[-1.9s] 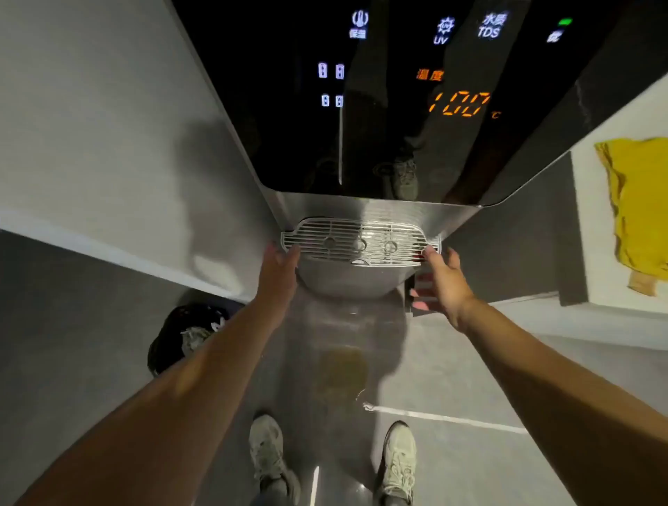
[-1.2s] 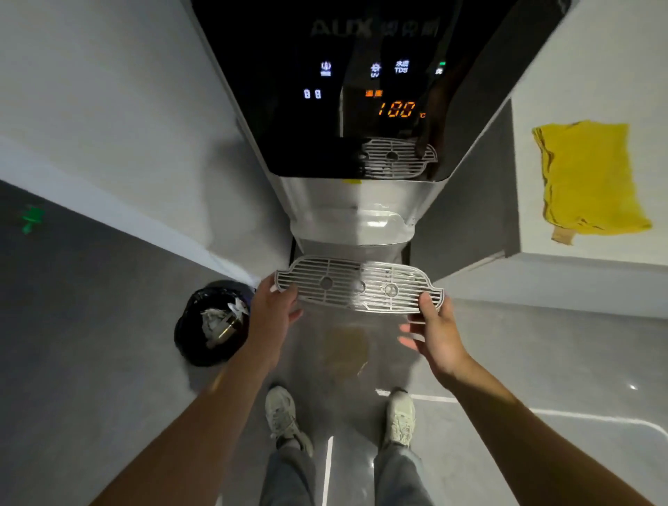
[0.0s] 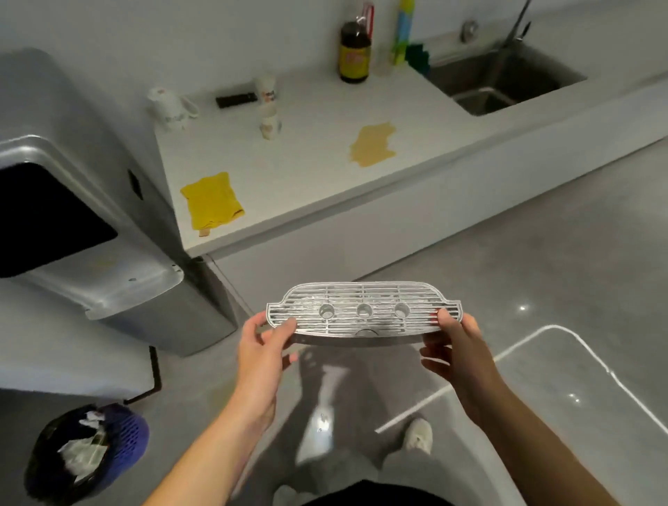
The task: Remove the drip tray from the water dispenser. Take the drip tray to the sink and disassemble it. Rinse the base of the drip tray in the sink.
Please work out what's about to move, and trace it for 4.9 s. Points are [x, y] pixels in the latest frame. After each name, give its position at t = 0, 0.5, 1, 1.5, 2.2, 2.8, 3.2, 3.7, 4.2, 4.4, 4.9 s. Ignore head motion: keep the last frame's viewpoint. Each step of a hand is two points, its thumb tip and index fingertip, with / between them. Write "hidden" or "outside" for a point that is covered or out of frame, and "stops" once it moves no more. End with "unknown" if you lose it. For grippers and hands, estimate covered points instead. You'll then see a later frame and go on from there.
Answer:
gray drip tray base: [364, 320] [538, 239] [597, 128] [594, 70] [549, 34] [526, 45] [518, 46] [496, 58] [509, 43] [518, 30] [528, 16]
slotted drip tray grid: [364, 310] [614, 184] [658, 56] outside outside outside outside outside [575, 6] [580, 3] [585, 4]
left hand: [293, 319]/[281, 310] [474, 228]/[461, 224] [543, 118]/[528, 115] [557, 68]/[551, 70] [517, 39]/[523, 36] [510, 45]/[505, 50] [499, 51]/[500, 49] [484, 57]/[478, 63] [499, 39]/[493, 39] [510, 28]/[505, 25] [533, 18]/[518, 14]
right hand: [440, 311]/[431, 317] [613, 242]/[601, 244] [661, 133]/[651, 138] [639, 68]/[631, 71] [585, 22]/[584, 23] [534, 37]/[533, 43] [523, 40]/[522, 44] [534, 35]/[535, 40] [552, 55]/[560, 56] [556, 53]/[566, 56] [560, 56]/[569, 53]

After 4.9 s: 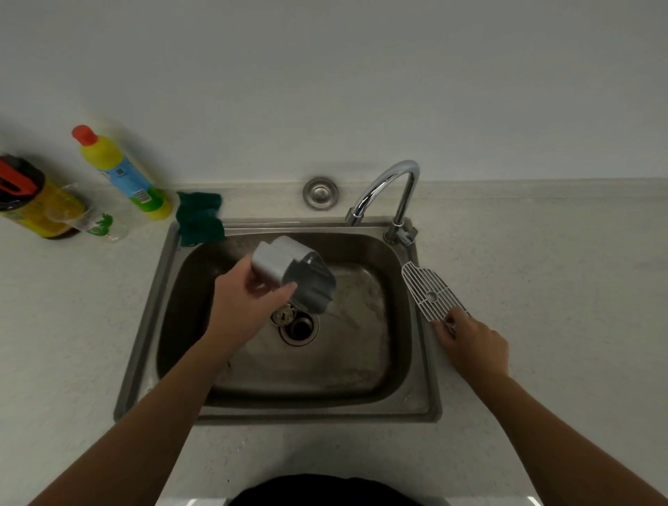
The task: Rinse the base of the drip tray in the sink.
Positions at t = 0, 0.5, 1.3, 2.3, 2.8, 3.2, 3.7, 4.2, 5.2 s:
gray drip tray base: [294, 273] [282, 277] [317, 258] [347, 267] [309, 267] [330, 266] [330, 270] [324, 265] [324, 271]
slotted drip tray grid: [439, 304] [432, 292] stops
left hand: [291, 286]/[276, 257] [241, 277]/[237, 266] [252, 263]/[269, 263] [277, 261]/[284, 265] [244, 276]/[239, 262] [279, 295]/[274, 276] [259, 273]/[259, 261] [258, 289]/[268, 282] [275, 274]/[287, 274]
right hand: [435, 328]/[449, 334] [414, 263]/[418, 254] [400, 241]/[405, 247] [413, 277]/[411, 285] [372, 265]/[380, 257] [401, 256]/[395, 235] [410, 284]/[406, 258] [396, 245]/[398, 239] [353, 309]/[375, 259]

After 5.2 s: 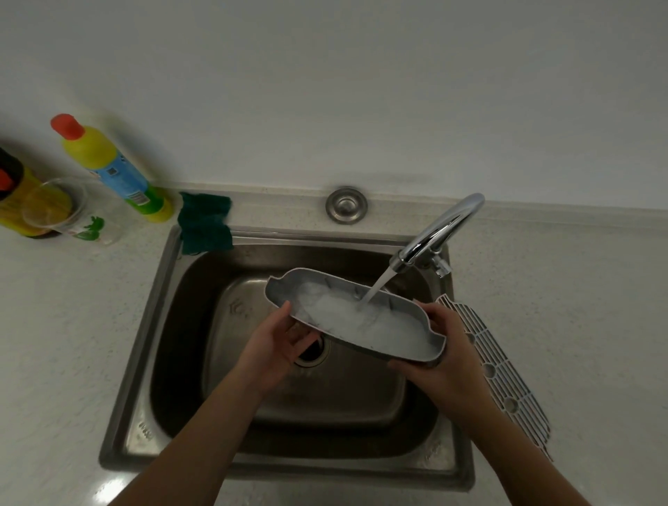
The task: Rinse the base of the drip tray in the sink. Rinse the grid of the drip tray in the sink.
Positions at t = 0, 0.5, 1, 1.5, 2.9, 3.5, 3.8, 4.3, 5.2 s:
gray drip tray base: [355, 316] [313, 278] [306, 267] [287, 304] [116, 316] [107, 310] [101, 313] stops
slotted drip tray grid: [493, 370] [493, 370] [493, 370] [493, 370] [265, 399] [168, 420] [171, 447] [294, 363] [347, 294]
left hand: [291, 304]/[304, 301] [281, 259]/[264, 236] [311, 299]/[284, 238] [284, 294]/[258, 260] [49, 361]/[63, 356] [50, 352]/[48, 363] [175, 351]/[190, 351] [253, 314]/[258, 302] [273, 286]/[283, 275]
right hand: [387, 367]/[417, 307] [400, 355]/[401, 324] [414, 300]/[412, 279] [437, 268]/[433, 256] [380, 341]/[372, 340] [333, 347]/[321, 349] [361, 355]/[349, 353] [428, 333]/[439, 319] [443, 273]/[438, 265]

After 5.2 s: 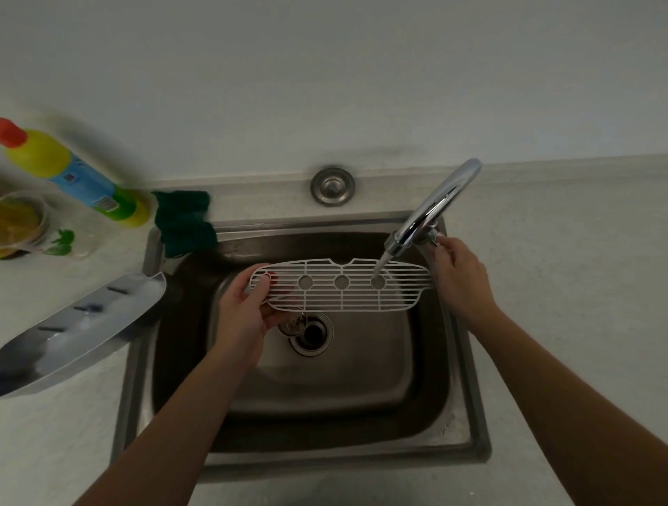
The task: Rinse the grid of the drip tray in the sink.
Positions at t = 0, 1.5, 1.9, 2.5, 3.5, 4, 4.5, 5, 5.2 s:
slotted drip tray grid: [341, 284] [414, 294] [392, 286] [304, 302] [411, 315] [338, 300] [339, 302] [333, 298] [320, 304]
left hand: [264, 281]/[273, 268] [335, 287]/[328, 268] [309, 290]/[308, 272] [211, 317]/[229, 323] [325, 296]/[331, 289] [274, 330]/[265, 308] [357, 280]/[355, 275] [276, 290]/[278, 276] [258, 309]/[259, 292]
right hand: [440, 246]/[435, 239] [498, 309]/[508, 296] [480, 297]/[465, 295] [391, 283]/[378, 286] [483, 321]/[473, 306] [404, 252]/[391, 240] [409, 270]/[406, 256] [435, 236]/[428, 221] [433, 245]/[431, 230]

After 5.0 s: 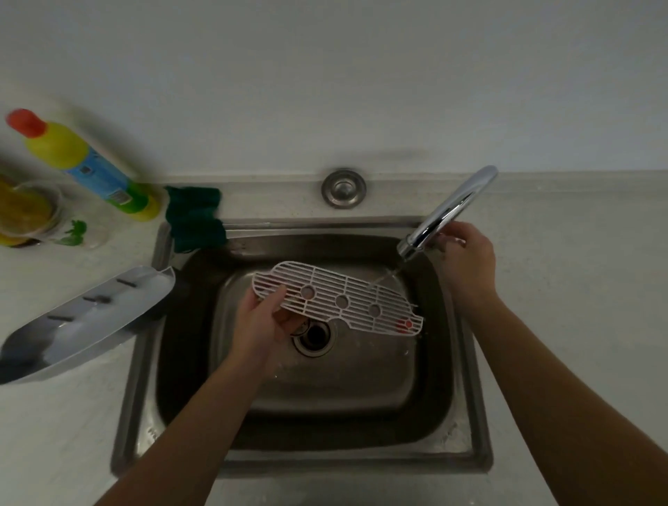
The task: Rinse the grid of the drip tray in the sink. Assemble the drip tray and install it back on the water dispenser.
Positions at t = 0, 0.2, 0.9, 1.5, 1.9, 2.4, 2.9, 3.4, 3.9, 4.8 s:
gray drip tray base: [86, 324] [86, 324] [86, 324] [86, 324] [86, 324] [86, 324] [97, 327] [92, 341] outside outside
slotted drip tray grid: [340, 300] [327, 304] [304, 356] [122, 342] [74, 323] [84, 320] [85, 320] [80, 334] outside outside
left hand: [283, 289]/[286, 276] [265, 308]/[266, 291] [162, 411]/[175, 391] [68, 413]/[26, 386] [14, 382]/outside [19, 380]/outside outside/[13, 371] outside outside outside
right hand: [444, 243]/[438, 228] [443, 252]/[440, 237] [395, 317]/[395, 320] [198, 327]/[199, 291] [142, 308]/[156, 272] [150, 307]/[160, 270] [145, 276]/[156, 277] [155, 296]/[167, 290] [102, 470]/[112, 457] outside

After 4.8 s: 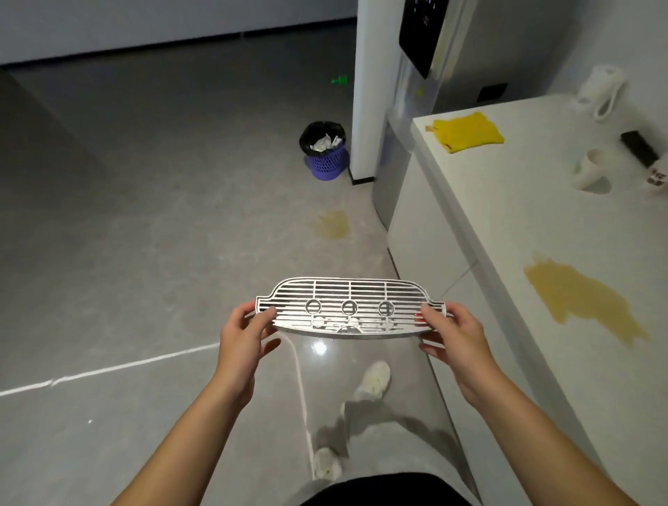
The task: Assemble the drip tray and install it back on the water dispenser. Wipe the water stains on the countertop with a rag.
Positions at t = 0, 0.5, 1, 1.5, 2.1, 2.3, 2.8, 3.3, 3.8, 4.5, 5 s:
gray drip tray base: [350, 315] [309, 180] [315, 101] [357, 84] [392, 109] [398, 123] [402, 133] [402, 136] [404, 135] [398, 126] [398, 126]
slotted drip tray grid: [350, 307] [310, 180] [319, 105] [361, 86] [395, 111] [400, 123] [404, 132] [404, 134] [406, 133] [401, 123] [401, 123]
yellow rag: [466, 131] [466, 131] [466, 131] [466, 131] [466, 131] [466, 131] [466, 131] [466, 131] [466, 131] [466, 131] [458, 153]
left hand: [271, 310]/[270, 305] [246, 167]/[245, 167] [272, 72]/[271, 76] [331, 49]/[332, 52] [381, 76]/[386, 73] [388, 93]/[391, 90] [391, 103]/[391, 103] [390, 103]/[393, 104] [392, 103]/[391, 108] [407, 76]/[414, 82] [451, 125]/[461, 128]
right hand: [424, 308]/[425, 306] [359, 162]/[361, 166] [352, 96]/[353, 99] [388, 82]/[388, 89] [407, 120]/[408, 127] [408, 133]/[409, 136] [415, 139]/[417, 145] [415, 141]/[416, 147] [417, 136]/[417, 145] [451, 105]/[460, 110] [468, 142]/[467, 154]

